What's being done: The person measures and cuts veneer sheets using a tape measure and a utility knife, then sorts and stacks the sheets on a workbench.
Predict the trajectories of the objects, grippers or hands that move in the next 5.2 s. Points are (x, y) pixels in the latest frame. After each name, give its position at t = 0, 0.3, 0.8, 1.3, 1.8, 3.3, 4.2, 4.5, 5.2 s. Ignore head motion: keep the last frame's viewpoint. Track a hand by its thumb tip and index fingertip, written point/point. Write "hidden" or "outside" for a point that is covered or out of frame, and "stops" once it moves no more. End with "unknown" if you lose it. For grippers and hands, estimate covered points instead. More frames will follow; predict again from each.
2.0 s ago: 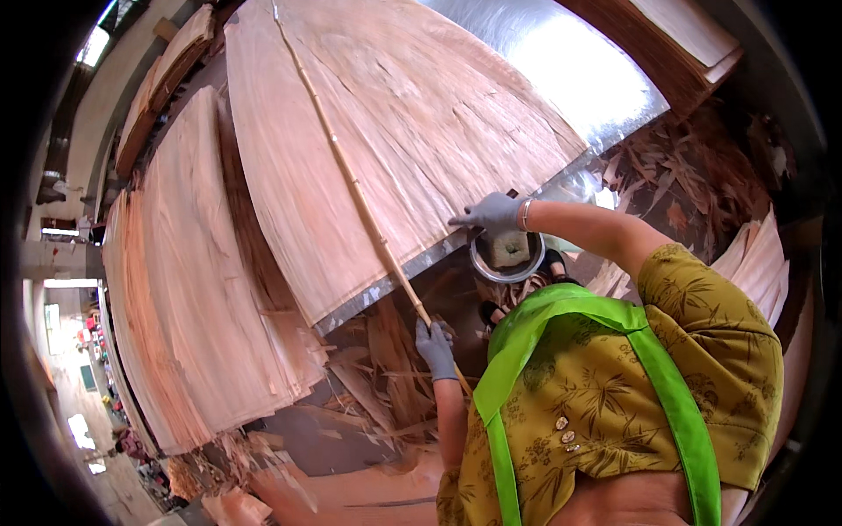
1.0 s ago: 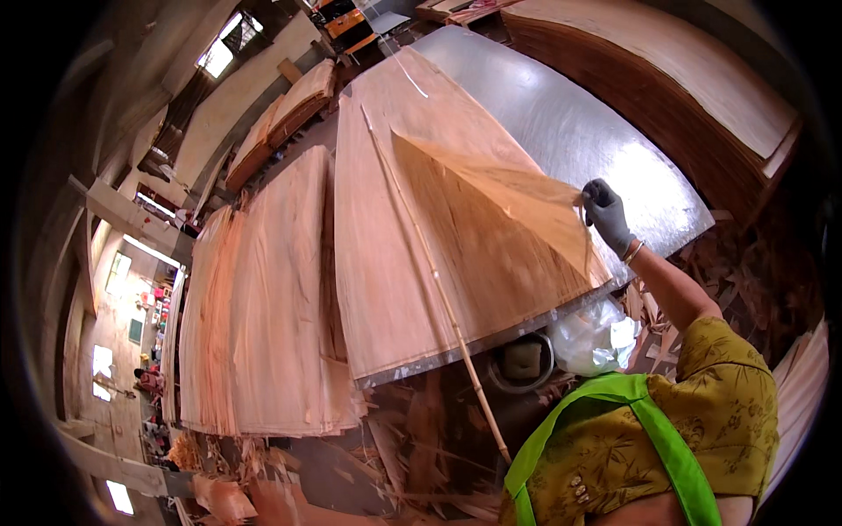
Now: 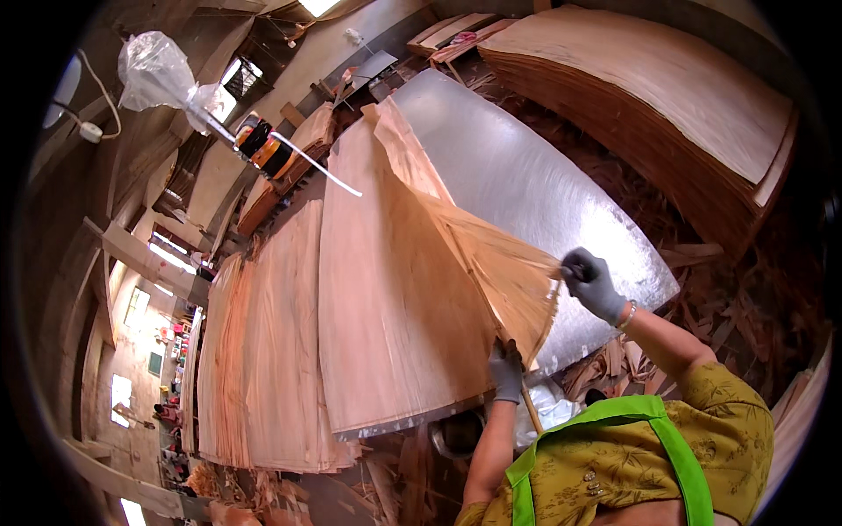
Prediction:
long bamboo stick: (484, 300) (494, 249) (496, 253) (455, 316) (436, 326) (406, 297) (405, 301) (416, 317) (417, 320)
large pale veneer sheet: (460, 237) (509, 228) (507, 219) (506, 245) (515, 241) (508, 232) (506, 250) (509, 258) (515, 257)
black utility knife: (609, 288) (639, 277) hidden hidden hidden hidden hidden hidden hidden
left hand: (510, 342)/(510, 343) (531, 325)/(527, 319) (519, 332)/(508, 321) (483, 394)/(469, 384) (468, 391)/(462, 387) (438, 391)/(443, 386) (437, 402)/(446, 404) (450, 400)/(451, 399) (448, 408)/(460, 411)
right hand: (561, 272)/(564, 269) (640, 257)/(640, 261) (660, 278)/(662, 277) (647, 291)/(651, 288) (659, 273)/(658, 281) (652, 288)/(651, 292) (673, 276)/(671, 279) (679, 276)/(679, 275) (681, 281)/(683, 282)

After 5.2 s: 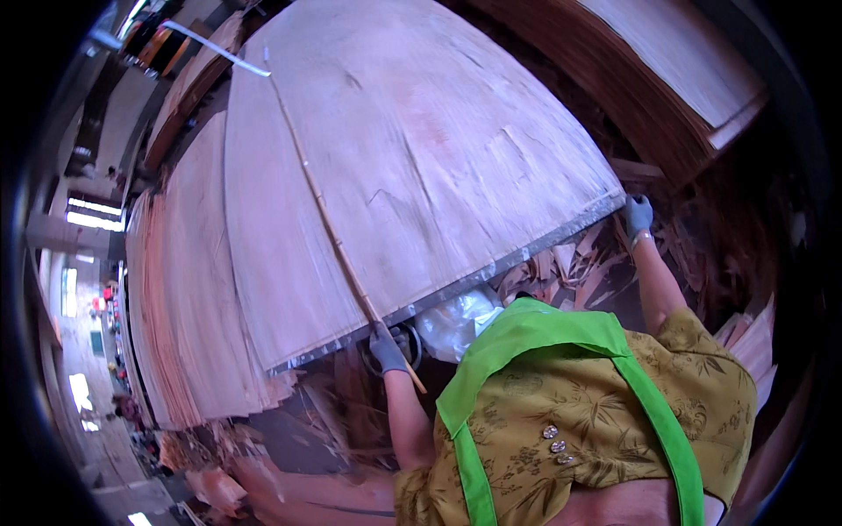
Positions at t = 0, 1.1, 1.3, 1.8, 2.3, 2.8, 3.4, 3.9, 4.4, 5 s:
long bamboo stick: (328, 226) (321, 229) (298, 222) (259, 218) stops
large pale veneer sheet: (434, 151) (391, 117) (404, 114) stops
black utility knife: hidden hidden hidden (587, 301) (610, 345) (640, 396) (599, 441) (564, 472) (594, 496) (602, 487)
left hand: (374, 324)/(388, 326) (362, 337)/(354, 332) (345, 330)/(337, 324) (294, 306)/(276, 299) unknown
right hand: (626, 195)/(628, 197) (498, 229)/(484, 217) (519, 243)/(508, 235) (591, 309)/(589, 300) (610, 353)/(613, 346) (634, 406)/(636, 401) (541, 487)/(541, 485) (558, 474)/(560, 472) (606, 488)/(603, 495) (602, 482)/(599, 485)

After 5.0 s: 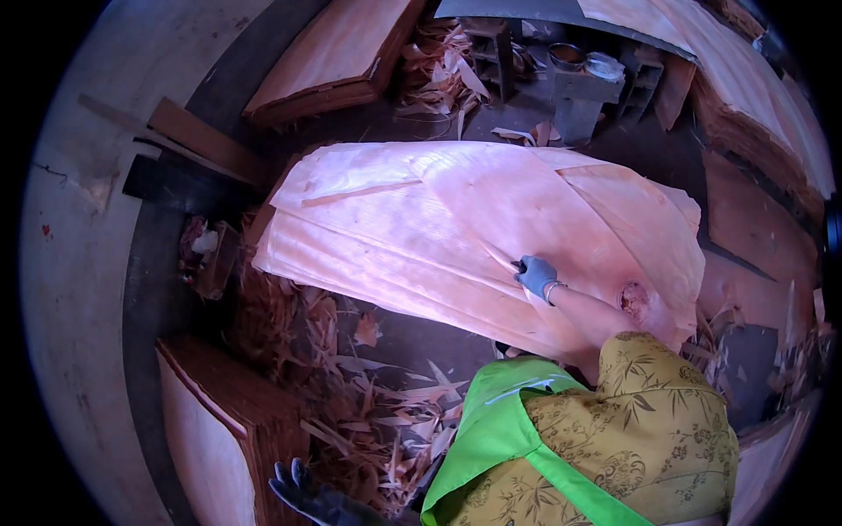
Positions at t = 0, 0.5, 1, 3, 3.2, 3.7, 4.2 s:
pink veneer piece with a knot hole: (546, 230) (545, 227) (548, 227) (510, 232) (491, 226) (354, 448) (359, 502)
black utility knife: (520, 266) (520, 264) (523, 275) hidden hidden (257, 485) hidden
left hand: (319, 500)/(276, 469) (330, 474)/(285, 467) (334, 462)/(293, 448) (411, 433)/(396, 422) (424, 430)/(414, 420) (412, 443)/(416, 427) outside
right hand: (516, 276)/(522, 269) (516, 275)/(522, 268) (509, 275)/(511, 272) (491, 190)/(479, 184) (410, 237)/(407, 235) (306, 487)/(294, 487) (329, 470)/(324, 483)

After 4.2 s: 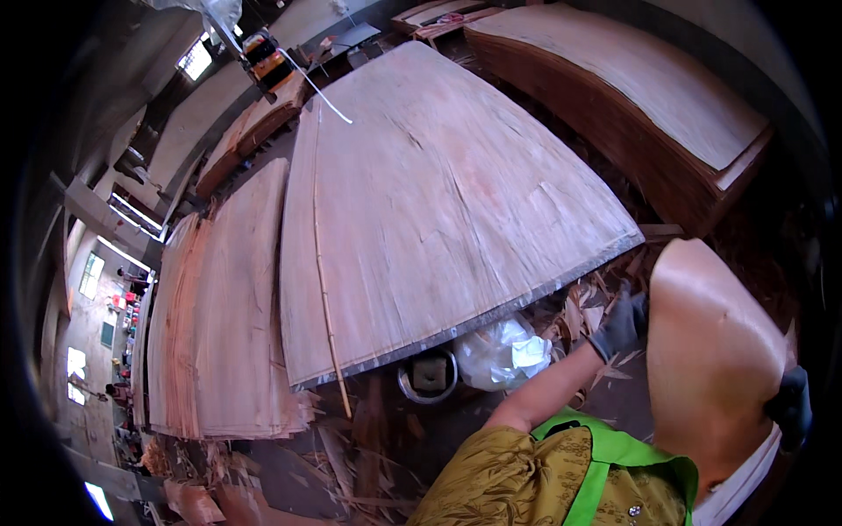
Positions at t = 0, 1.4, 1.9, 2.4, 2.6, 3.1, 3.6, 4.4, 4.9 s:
pink veneer piece with a knot hole: (710, 348) (621, 361) (370, 475) (241, 448) (240, 434) (202, 403) (188, 339) (219, 226) (239, 191)
black utility knife: hidden hidden hidden (258, 378) (276, 337) (284, 331) (254, 348) (250, 214) (275, 184)
left hand: (629, 278)/(665, 284) (569, 435)/(574, 423) (326, 516)/(316, 503) (235, 509)/(232, 505) (195, 488)/(192, 487) (151, 427)/(148, 427) (144, 363)/(144, 362) (180, 256)/(184, 255) (205, 213)/(209, 212)
right hand: (764, 410)/(765, 395) (691, 415)/(691, 415) (486, 409)/(488, 396) (258, 383)/(255, 368) (272, 341)/(274, 333) (279, 337)/(286, 336) (248, 352)/(252, 357) (245, 217)/(249, 216) (272, 183)/(275, 185)

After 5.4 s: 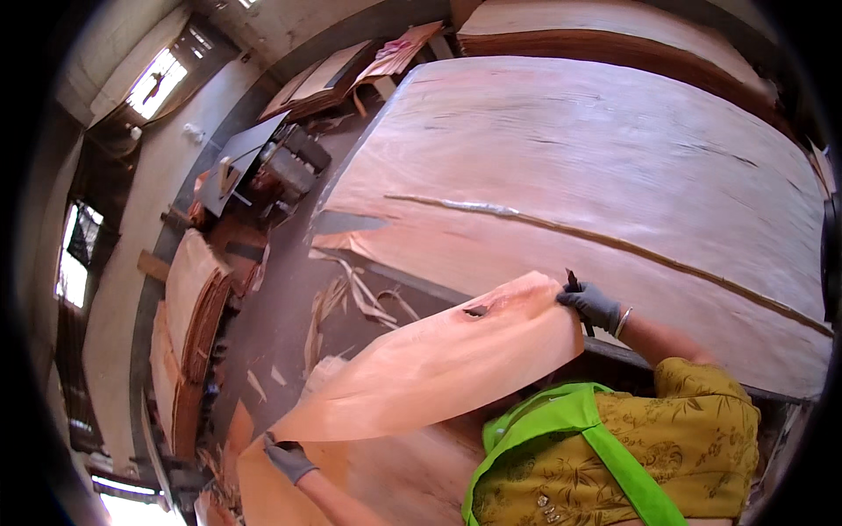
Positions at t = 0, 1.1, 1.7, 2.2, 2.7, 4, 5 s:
pink veneer piece with a knot hole: (414, 375) (466, 227) (483, 237) (476, 230) (413, 166) (404, 145) (410, 226)
black utility knife: (576, 289) (653, 276) (528, 309) (492, 289) (388, 178) (495, 218) (486, 277)
left hand: (266, 436)/(271, 430) (395, 251)/(395, 250) (371, 227)/(381, 226) (341, 199)/(344, 194) (312, 141)/(313, 134) (297, 174)/(298, 164) (315, 221)/(318, 217)
right hand: (560, 297)/(559, 300) (642, 277)/(650, 278) (519, 299)/(516, 304) (477, 279)/(490, 287) (374, 172)/(383, 168) (507, 187)/(502, 195) (498, 251)/(497, 255)

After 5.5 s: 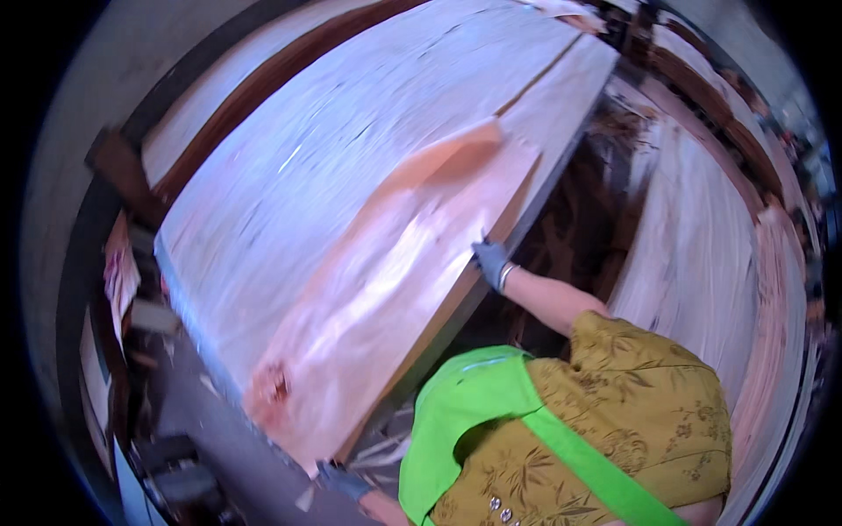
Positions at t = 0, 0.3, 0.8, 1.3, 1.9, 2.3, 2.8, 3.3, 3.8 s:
pink veneer piece with a knot hole: (395, 283) (409, 268) (412, 283) (397, 297) (399, 304) (398, 306) stops
black utility knife: (483, 245) (495, 252) (527, 241) (525, 230) (520, 235) (521, 235) (407, 295) (291, 411) (305, 397)
left hand: (323, 462)/(319, 458) (319, 450)/(319, 443) (332, 421)/(326, 418) (340, 437)/(329, 438) (340, 449)/(334, 454) (357, 408)/(327, 404) (331, 416)/(313, 412) (305, 420)/(291, 418) (305, 424)/(291, 419)
right hand: (471, 243)/(471, 249) (484, 253)/(485, 258) (517, 238)/(516, 239) (513, 234)/(516, 239) (509, 241)/(512, 244) (509, 240)/(513, 245) (413, 301)/(399, 293) (301, 411)/(301, 406) (312, 394)/(316, 390)

